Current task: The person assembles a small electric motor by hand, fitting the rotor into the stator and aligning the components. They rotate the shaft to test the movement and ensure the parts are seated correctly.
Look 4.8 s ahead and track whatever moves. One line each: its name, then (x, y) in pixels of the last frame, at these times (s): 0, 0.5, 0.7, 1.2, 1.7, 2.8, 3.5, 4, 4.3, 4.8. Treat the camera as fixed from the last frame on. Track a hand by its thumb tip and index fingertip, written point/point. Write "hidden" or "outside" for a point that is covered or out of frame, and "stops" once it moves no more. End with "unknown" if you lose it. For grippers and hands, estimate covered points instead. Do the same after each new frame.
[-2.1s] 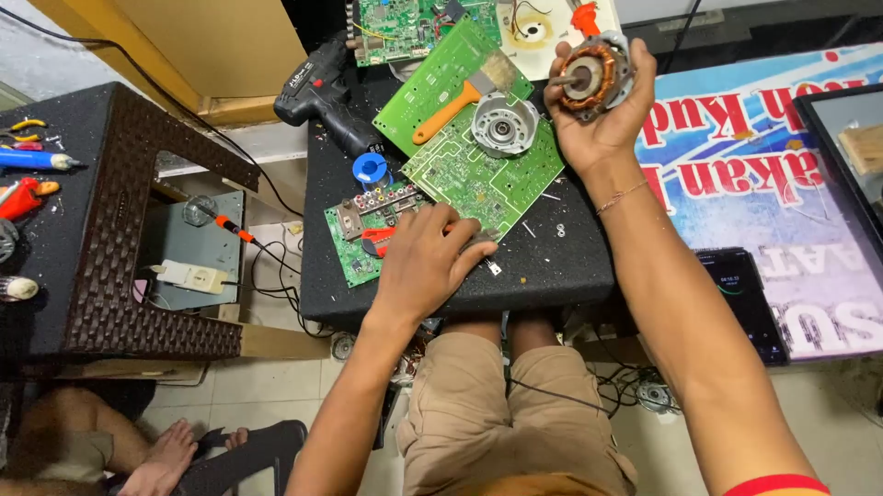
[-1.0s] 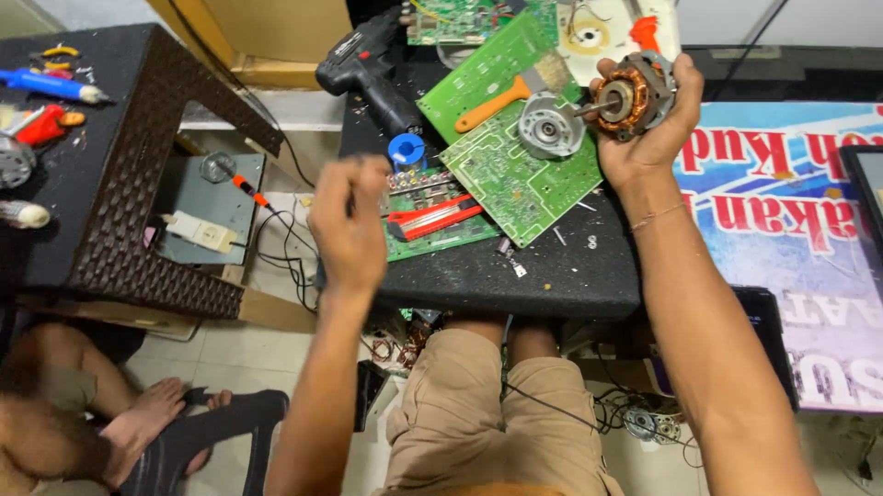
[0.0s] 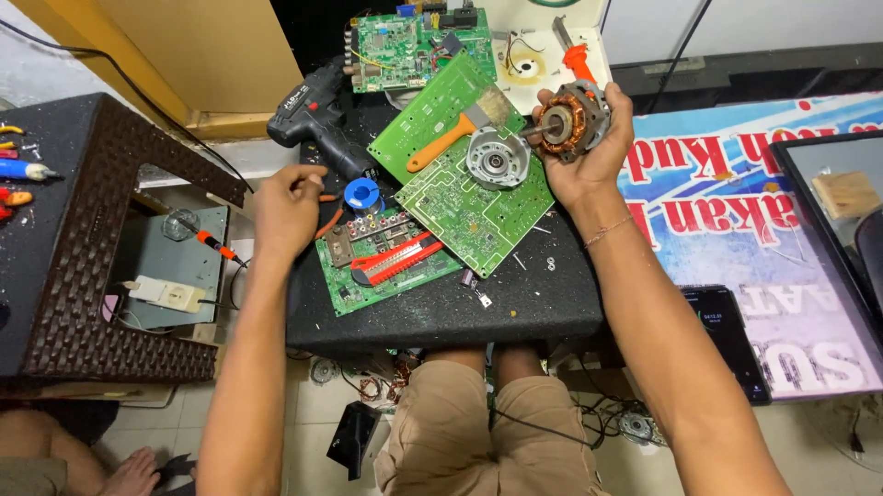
motor body with copper windings and shaft: (573, 121) (577, 122) (572, 121) (574, 120) (580, 112) (565, 118) (568, 112) (553, 111) (556, 115) (561, 114)
round silver motor end cap: (497, 158) (497, 158) (497, 158) (509, 157) (505, 124) (495, 122) (492, 119) (493, 118) (503, 129) (502, 125)
left hand: (316, 182)/(327, 174) (316, 180)/(309, 172) (311, 175)/(293, 161) (497, 195)/(494, 160) (496, 144)/(486, 126) (473, 121)/(477, 108) (473, 127)/(481, 102) (469, 122)/(483, 97) (477, 130)/(495, 109) (478, 128)/(493, 103)
right hand: (609, 85)/(571, 87) (614, 87)/(572, 86) (614, 84)/(574, 84) (612, 82)/(577, 92) (621, 78)/(582, 87) (588, 77)/(548, 80) (600, 77)/(565, 83) (582, 77)/(548, 72) (584, 78)/(546, 72) (587, 77)/(557, 74)

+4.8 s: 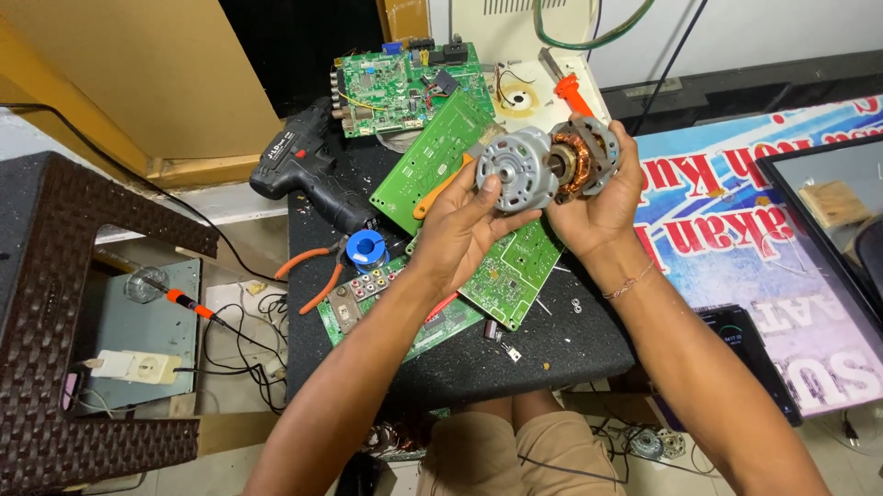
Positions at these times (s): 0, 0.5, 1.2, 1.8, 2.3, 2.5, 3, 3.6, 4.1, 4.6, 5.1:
motor body with copper windings and shaft: (582, 158) (590, 163) (588, 161) (581, 161) (568, 156) (554, 159) (545, 165) (546, 160) (524, 156) (517, 162) (541, 168)
round silver motor end cap: (516, 171) (531, 182) (532, 181) (536, 193) (521, 178) (518, 180) (510, 178) (512, 175) (483, 163) (482, 171) (504, 175)
left hand: (498, 180)/(506, 149) (508, 189)/(513, 152) (513, 191)/(510, 139) (520, 201)/(516, 152) (502, 186)/(493, 137) (490, 191)/(488, 144) (481, 180)/(487, 139) (533, 217)/(495, 134) (499, 170)/(480, 154) (479, 157)/(483, 166) (528, 204)/(494, 142)
right hand: (609, 121)/(574, 118) (592, 136)/(561, 140) (588, 136)/(566, 136) (583, 137)/(565, 142) (595, 114)/(546, 113) (585, 134)/(535, 127) (561, 147)/(533, 124) (564, 140)/(543, 133) (547, 176)/(524, 115) (540, 163)/(524, 137) (569, 149)/(540, 154)

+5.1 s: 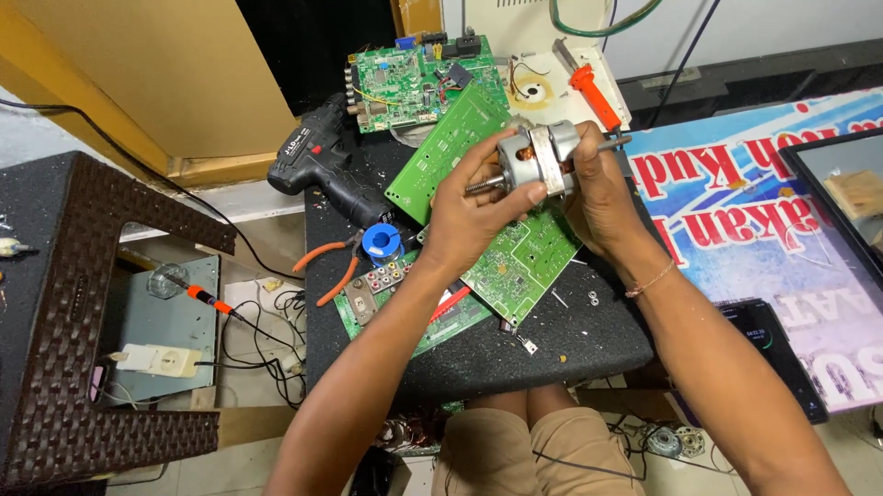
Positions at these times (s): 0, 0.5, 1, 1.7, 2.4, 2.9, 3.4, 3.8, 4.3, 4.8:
round silver motor end cap: (519, 164) (507, 161) (515, 164) (508, 166) (509, 177) (517, 167) (513, 168) (513, 170) (520, 165) (513, 181)
left hand: (544, 192)/(509, 131) (525, 174)/(496, 131) (535, 189)/(498, 129) (520, 165)/(503, 140) (515, 166)/(513, 151) (529, 182)/(514, 136) (522, 172)/(509, 141) (524, 170)/(510, 145) (536, 195)/(512, 129) (515, 168)/(509, 150)
right hand: (585, 137)/(556, 143) (552, 150)/(532, 123) (576, 136)/(539, 121) (581, 149)/(537, 141) (568, 173)/(534, 147) (537, 205)/(541, 131) (533, 192)/(535, 137) (536, 189)/(535, 139) (541, 198)/(543, 125) (556, 179)/(525, 136)

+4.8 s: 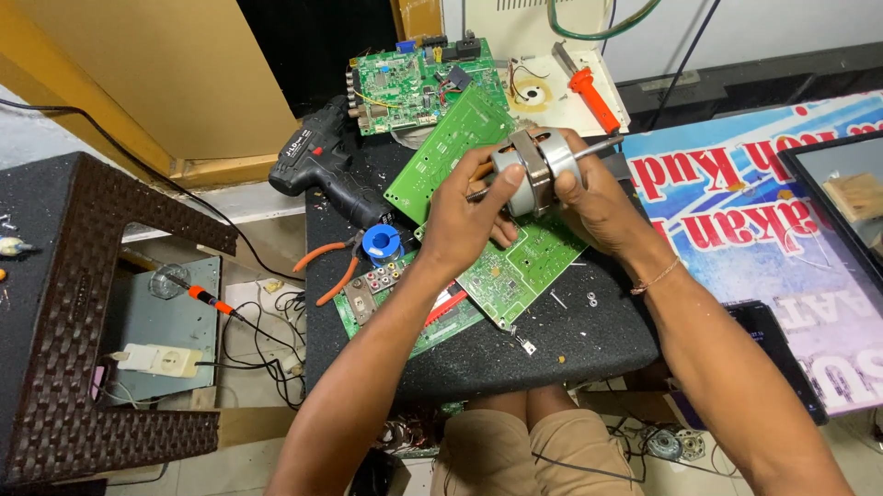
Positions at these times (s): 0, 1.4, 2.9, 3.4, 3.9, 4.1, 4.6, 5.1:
motor body with copper windings and shaft: (549, 165) (532, 167) (529, 163) (530, 164) (528, 164) stops
round silver motor end cap: (512, 182) (495, 186) (493, 178) stops
left hand: (514, 169)/(508, 152) (487, 152)/(503, 171) (530, 187)/(501, 143) (528, 186)/(497, 143) (521, 182)/(498, 149) (519, 176)/(498, 144) stops
right hand: (555, 180)/(524, 138) (532, 192)/(514, 119) (535, 183)/(519, 131) (534, 181)/(512, 129) (527, 189)/(511, 135) (517, 195)/(518, 138) (519, 209)/(516, 133) (520, 202)/(518, 135)

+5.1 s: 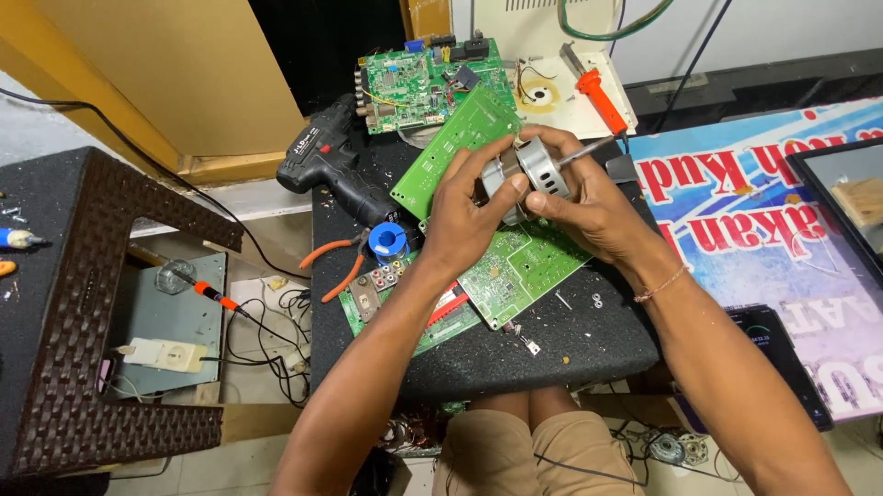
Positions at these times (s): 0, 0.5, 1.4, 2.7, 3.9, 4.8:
motor body with copper windings and shaft: (537, 171) (547, 170) (552, 161) (560, 157) (560, 157) (546, 168)
round silver motor end cap: (495, 182) (505, 180) (508, 172) (520, 176) (518, 173) (513, 196)
left hand: (523, 181)/(509, 141) (528, 177)/(513, 132) (529, 186)/(509, 137) (546, 213)/(520, 131) (552, 209)/(512, 136) (550, 217)/(518, 147)
right hand: (528, 202)/(526, 135) (527, 194)/(533, 134) (522, 190)/(529, 130) (527, 185)/(536, 121) (535, 177)/(543, 123) (521, 182)/(536, 136)

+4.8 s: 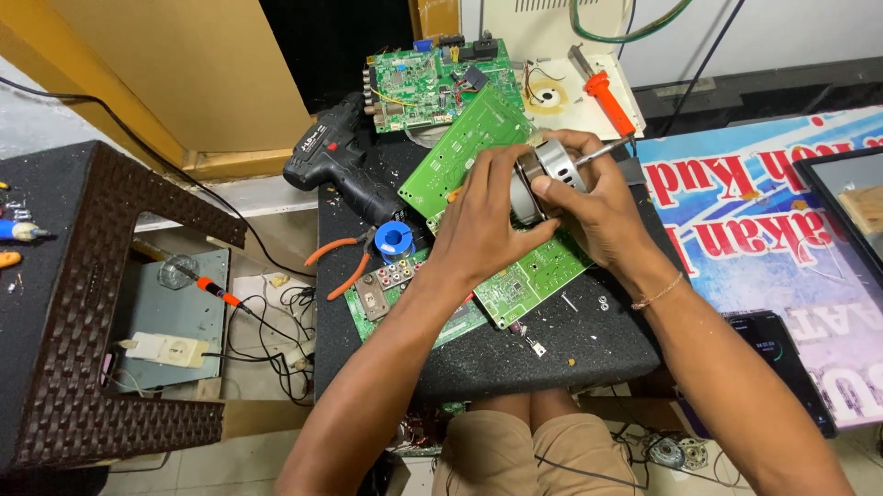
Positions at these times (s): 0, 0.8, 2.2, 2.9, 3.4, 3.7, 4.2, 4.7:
motor body with copper windings and shaft: (556, 169) (545, 172) (560, 181) (552, 176) (565, 191) (563, 191) (552, 190) (545, 188)
left hand: (558, 219)/(528, 148) (554, 211)/(520, 145) (552, 239)/(529, 139) (545, 219)/(522, 134) (551, 226)/(546, 145) (547, 233)/(533, 134) (536, 232)/(533, 147) (537, 211)/(522, 142)
right hand: (531, 184)/(545, 137) (540, 168)/(539, 131) (539, 213)/(551, 135) (556, 176)/(543, 127) (575, 151)/(557, 134) (565, 180)/(564, 144) (557, 180)/(545, 137) (525, 216)/(533, 149)

